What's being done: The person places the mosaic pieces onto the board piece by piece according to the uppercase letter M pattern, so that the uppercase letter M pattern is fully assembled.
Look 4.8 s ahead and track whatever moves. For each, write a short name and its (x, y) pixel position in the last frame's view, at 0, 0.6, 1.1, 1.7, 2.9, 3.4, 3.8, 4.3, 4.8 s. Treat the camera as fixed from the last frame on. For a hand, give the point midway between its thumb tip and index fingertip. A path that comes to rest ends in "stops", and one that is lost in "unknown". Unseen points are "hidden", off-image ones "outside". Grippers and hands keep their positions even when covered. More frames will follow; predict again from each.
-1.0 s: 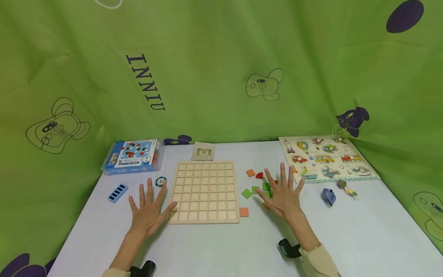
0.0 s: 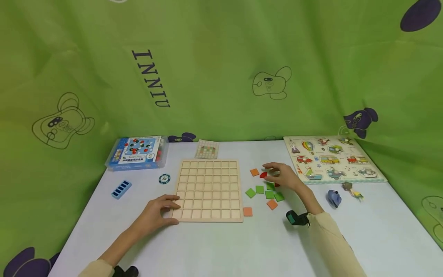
red quarter-circle tile: (264, 175) (264, 175) (260, 172) (226, 173) (191, 179) stops
right hand: (265, 174) (265, 176) (263, 171) (227, 171) (191, 176) (205, 174) (260, 174) (261, 170) (281, 192)

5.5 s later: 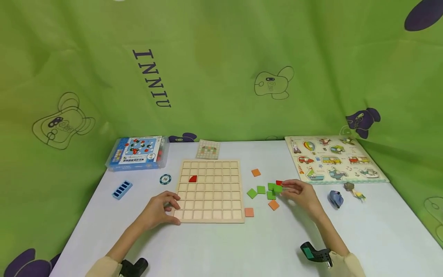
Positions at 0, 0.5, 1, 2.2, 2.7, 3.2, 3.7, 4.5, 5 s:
green square tile: (278, 189) (240, 180) (209, 179) (201, 179) stops
orange square tile: (256, 172) (256, 172) (256, 172) (256, 172) (256, 172) (256, 172) (256, 174) (235, 176) (211, 179)
right hand: (282, 190) (244, 182) (212, 179) (280, 191) (280, 193) (272, 177) (259, 175) (237, 176) (212, 178)

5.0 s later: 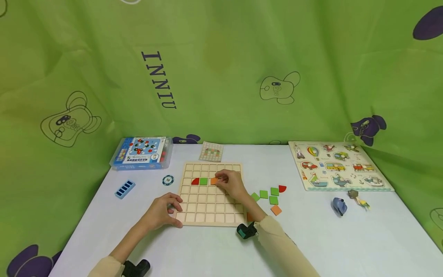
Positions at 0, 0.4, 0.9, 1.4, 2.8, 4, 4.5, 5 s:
green square tile: (255, 197) (255, 197) (255, 197) (251, 194) (247, 174) (221, 181) stops
red quarter-circle tile: (282, 189) (282, 189) (282, 189) (282, 189) (282, 189) (282, 189) (281, 187) (265, 170)
right hand: (215, 180) (224, 180) (280, 200) (251, 194) (250, 175) (238, 180) (284, 187) (267, 171)

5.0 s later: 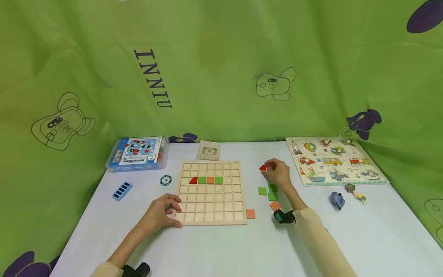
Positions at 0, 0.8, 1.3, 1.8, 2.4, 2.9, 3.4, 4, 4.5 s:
red quarter-circle tile: (263, 168) (243, 171) (227, 179) stops
green square tile: (272, 188) (272, 188) (272, 188) (272, 186) (272, 185) (271, 183) (247, 181) (198, 188) (192, 189)
right hand: (265, 168) (245, 173) (229, 180) (248, 183) (274, 187) (273, 184) (249, 183) (198, 189) (205, 191)

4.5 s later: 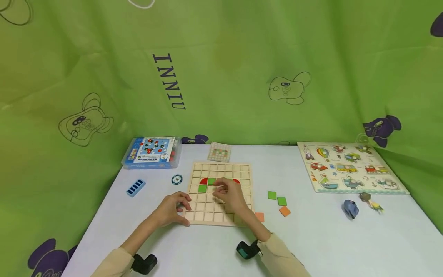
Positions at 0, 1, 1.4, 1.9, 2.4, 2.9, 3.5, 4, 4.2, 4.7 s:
orange square tile: (284, 211) (281, 210) (245, 199) (210, 198) (202, 196) stops
green square tile: (282, 201) (282, 201) (282, 201) (282, 201) (282, 201) (282, 201) (281, 199) (244, 189) (227, 189) (220, 189)
right hand: (215, 191) (284, 211) (249, 201) (212, 199) (204, 196) (227, 196) (284, 199) (246, 189) (229, 190) (227, 189)

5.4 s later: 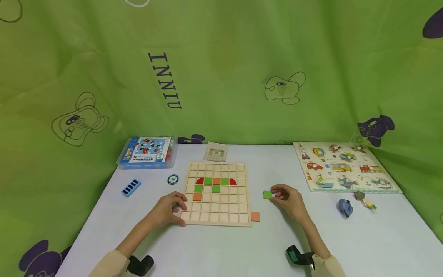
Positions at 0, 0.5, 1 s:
green square tile: (267, 195) (243, 190) (233, 189)
right hand: (271, 195) (247, 191) (237, 189)

